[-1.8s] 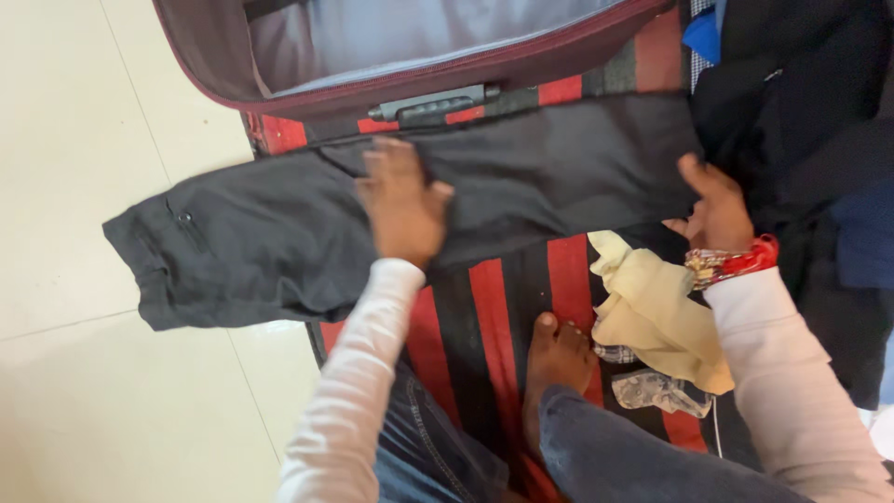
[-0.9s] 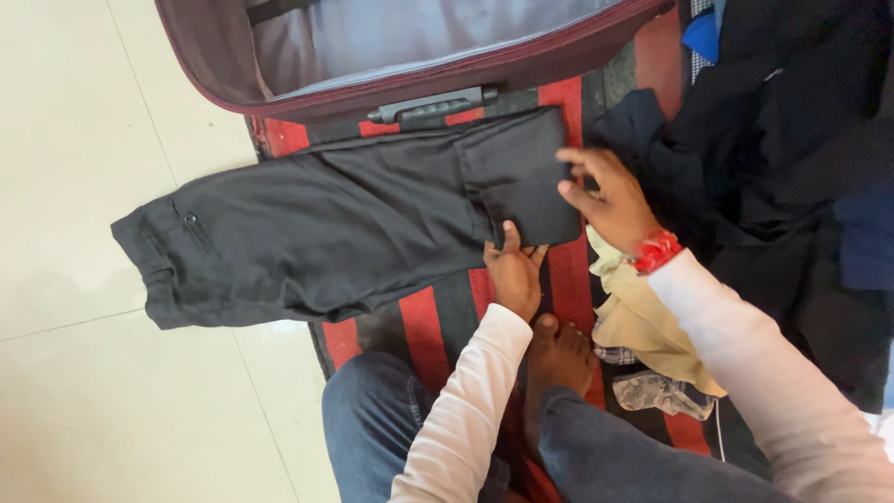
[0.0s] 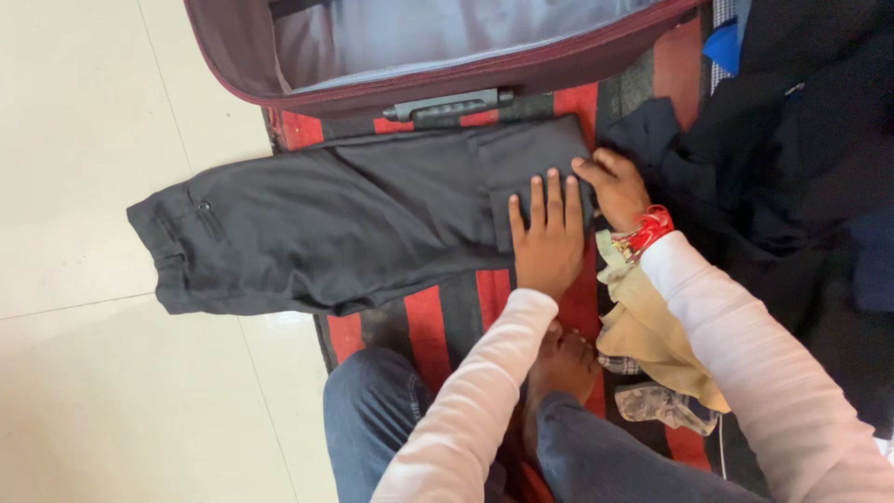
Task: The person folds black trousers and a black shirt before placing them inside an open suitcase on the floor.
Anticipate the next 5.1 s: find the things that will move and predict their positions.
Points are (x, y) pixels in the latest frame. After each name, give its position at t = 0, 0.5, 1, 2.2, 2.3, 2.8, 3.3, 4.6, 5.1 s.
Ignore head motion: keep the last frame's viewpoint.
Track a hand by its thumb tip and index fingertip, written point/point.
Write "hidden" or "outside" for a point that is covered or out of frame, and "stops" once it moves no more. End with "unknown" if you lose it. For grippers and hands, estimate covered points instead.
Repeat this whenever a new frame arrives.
black trousers: (370, 221) (452, 217) (382, 226) (357, 230) (365, 232) (476, 216) (462, 217) (400, 220) (398, 227)
left hand: (580, 226)/(571, 179) (690, 267)/(679, 186) (446, 264)/(439, 249) (215, 270)/(201, 258) (213, 278)/(180, 262) (330, 262)/(307, 248) (376, 266)/(339, 258) (429, 291)/(407, 285) (494, 306)/(478, 275)
right hand: (579, 164)/(588, 181) (705, 163)/(702, 176) (555, 230)/(542, 221) (510, 208)/(515, 177) (538, 204)/(542, 169) (618, 212)/(624, 180) (605, 205)/(611, 185) (514, 265)/(510, 216) (491, 238)/(486, 189)

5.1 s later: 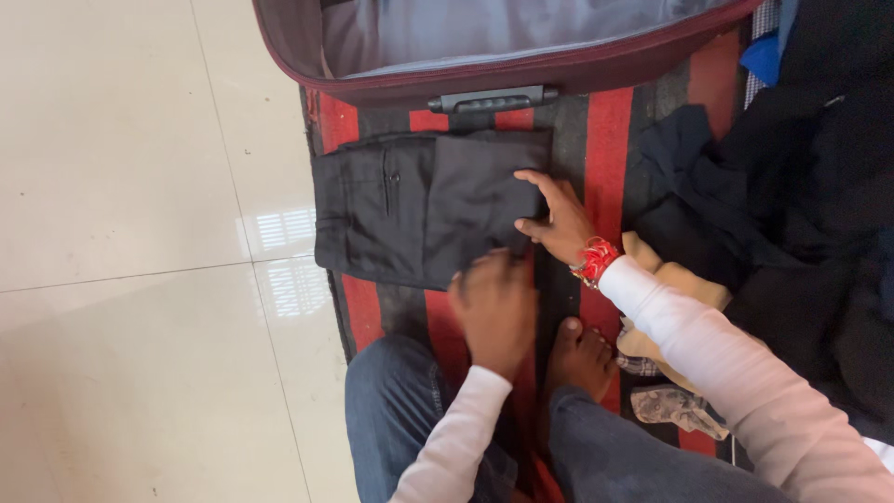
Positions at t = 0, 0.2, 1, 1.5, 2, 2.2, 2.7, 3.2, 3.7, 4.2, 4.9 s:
black trousers: (430, 210) (429, 208) (437, 210) (365, 210) (356, 209) (355, 212) (357, 207) (356, 188) (507, 233) (512, 232) (536, 240)
left hand: (521, 293)/(508, 261) (537, 277)/(534, 263) (518, 281)/(523, 247) (329, 284)/(305, 272) (414, 227)/(361, 195) (404, 223)/(355, 199) (387, 217)/(345, 205) (363, 230)/(347, 201) (414, 234)/(440, 227) (465, 243)/(413, 232) (442, 243)/(443, 240)
right hand: (521, 226)/(520, 177) (522, 224)/(520, 175) (523, 223)/(519, 168) (501, 257)/(484, 208) (504, 262)/(486, 227) (505, 233)/(489, 203) (379, 186)/(402, 164) (400, 225)/(416, 178) (521, 333)/(507, 299) (577, 230)/(606, 191) (615, 211)/(603, 194)

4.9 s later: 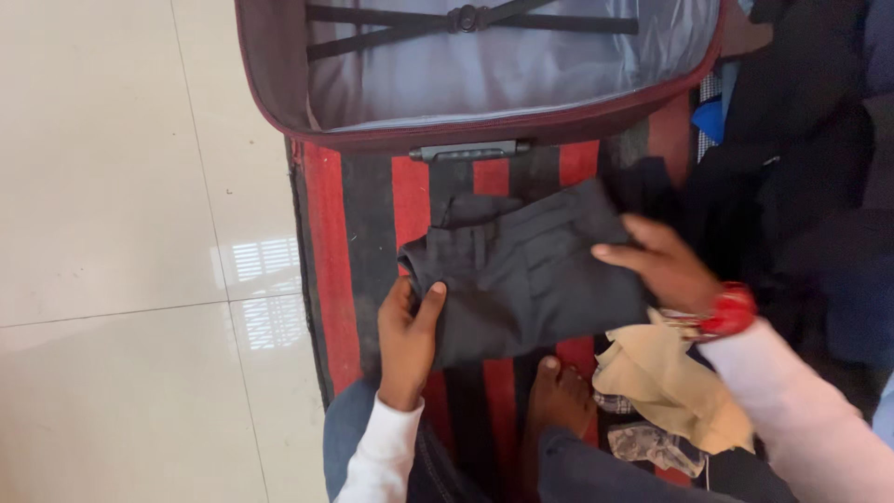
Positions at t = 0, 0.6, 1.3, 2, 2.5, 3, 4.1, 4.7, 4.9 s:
black trousers: (528, 277) outside (562, 58) (564, 70) (539, 76) (546, 64) (542, 67) (539, 62) (547, 52)
left hand: (439, 279)/(438, 276) outside (512, 100)/(540, 6) (529, 83)/(559, 41) (592, 91)/(624, 77) (489, 86)/(513, 51) (515, 93)/(496, 86) (520, 81)/(501, 67) (529, 49)/(509, 57)
right hand: (601, 250)/(588, 233) outside (623, 57)/outside (621, 55)/(595, 6) (623, 31)/(614, 2) (614, 66)/(590, 2) (610, 87)/(602, 46) (618, 92)/(612, 71) (614, 19)/(621, 16)

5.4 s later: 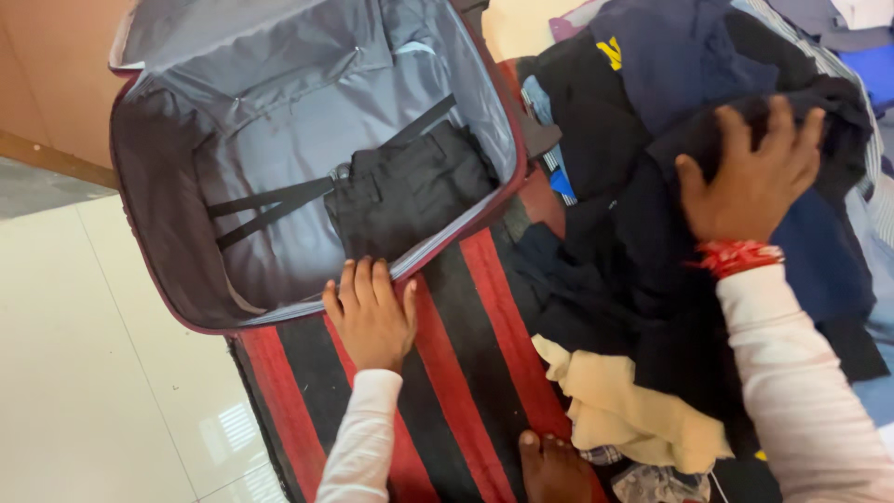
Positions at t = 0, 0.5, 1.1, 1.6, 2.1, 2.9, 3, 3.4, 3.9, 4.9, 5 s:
navy-black garment with white stripe: (657, 258) (657, 235) (516, 336) (476, 337) (472, 346) (471, 335) (465, 337) (476, 343) (477, 345) (472, 342) (471, 341)
left hand: (405, 276)/(378, 261) (428, 311)/(384, 260) (394, 427)/(399, 397) (423, 433)/(405, 419) (374, 465)/(402, 423) (378, 374)/(364, 364) (379, 343)/(356, 332) (410, 383)/(411, 398) (448, 404)/(437, 377) (459, 360)/(456, 355) (461, 359)/(458, 360)
right hand: (681, 159)/(716, 123) (664, 230)/(665, 220) (516, 386)/(493, 318) (530, 351)/(521, 294) (545, 362)/(540, 333) (511, 324)/(525, 289) (471, 359)/(475, 302) (485, 330)/(487, 318) (488, 342)/(482, 301) (487, 359)/(480, 331) (488, 358)/(483, 331)

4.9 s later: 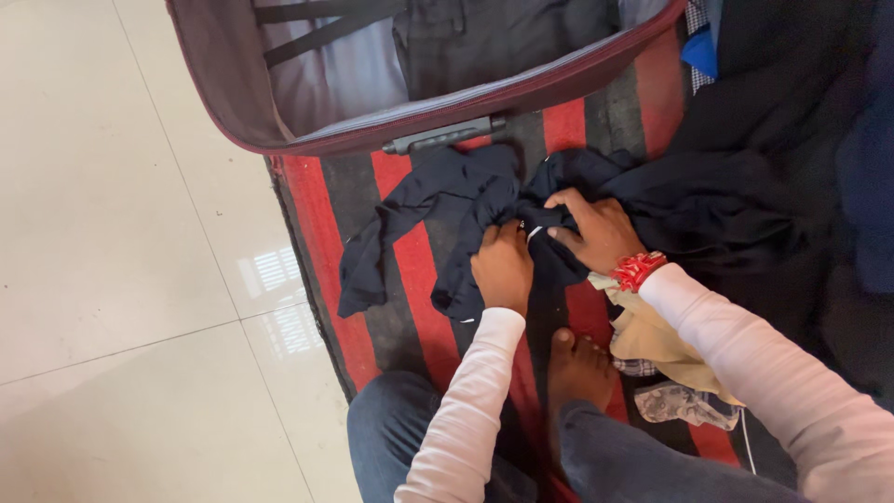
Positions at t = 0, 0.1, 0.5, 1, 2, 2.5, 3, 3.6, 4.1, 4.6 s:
navy-black garment with white stripe: (534, 217) (531, 216) (536, 216) (533, 217) (535, 231) (525, 234) (531, 240) (529, 237) (522, 239) (538, 229)
left hand: (519, 230)/(515, 226) (520, 231)/(515, 232) (522, 233)/(508, 240) (522, 228)/(507, 238) (510, 260)/(505, 268) (519, 256)/(523, 261) (520, 257)/(513, 271) (511, 253)/(519, 274) (451, 282)/(458, 305) (430, 289)/(431, 288)
right hand: (551, 232)/(551, 202) (551, 233)/(553, 203) (555, 228)/(558, 203) (552, 232)/(554, 206) (552, 229)/(562, 207) (536, 262)/(531, 230) (534, 246)/(541, 239) (521, 259)/(534, 253) (541, 243)/(552, 226) (635, 275)/(618, 213)

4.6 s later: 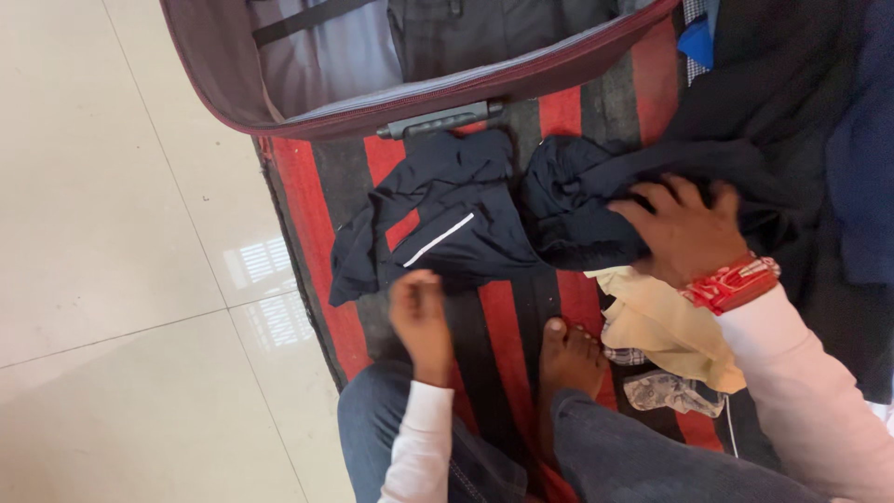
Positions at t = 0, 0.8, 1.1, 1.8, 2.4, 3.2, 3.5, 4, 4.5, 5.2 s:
navy-black garment with white stripe: (538, 217) (514, 207) (509, 222) (526, 226) (526, 228) (530, 228) (531, 227) (527, 222) (525, 225) (482, 228)
left hand: (428, 277)/(429, 276) (466, 249)/(457, 241) (496, 338)/(491, 322) (505, 304)/(502, 276) (501, 305)/(494, 275) (519, 281)/(512, 265) (523, 279)/(522, 272) (534, 289)/(525, 290) (551, 325)/(545, 324) (340, 379)/(319, 348)
right hand: (634, 264)/(618, 201) (594, 234)/(594, 192) (636, 186)/(637, 178) (547, 265)/(540, 245) (538, 286)/(544, 268) (531, 285)/(538, 272) (534, 279)/(542, 271) (542, 271)/(547, 267) (587, 248)/(583, 239) (619, 204)/(634, 166)

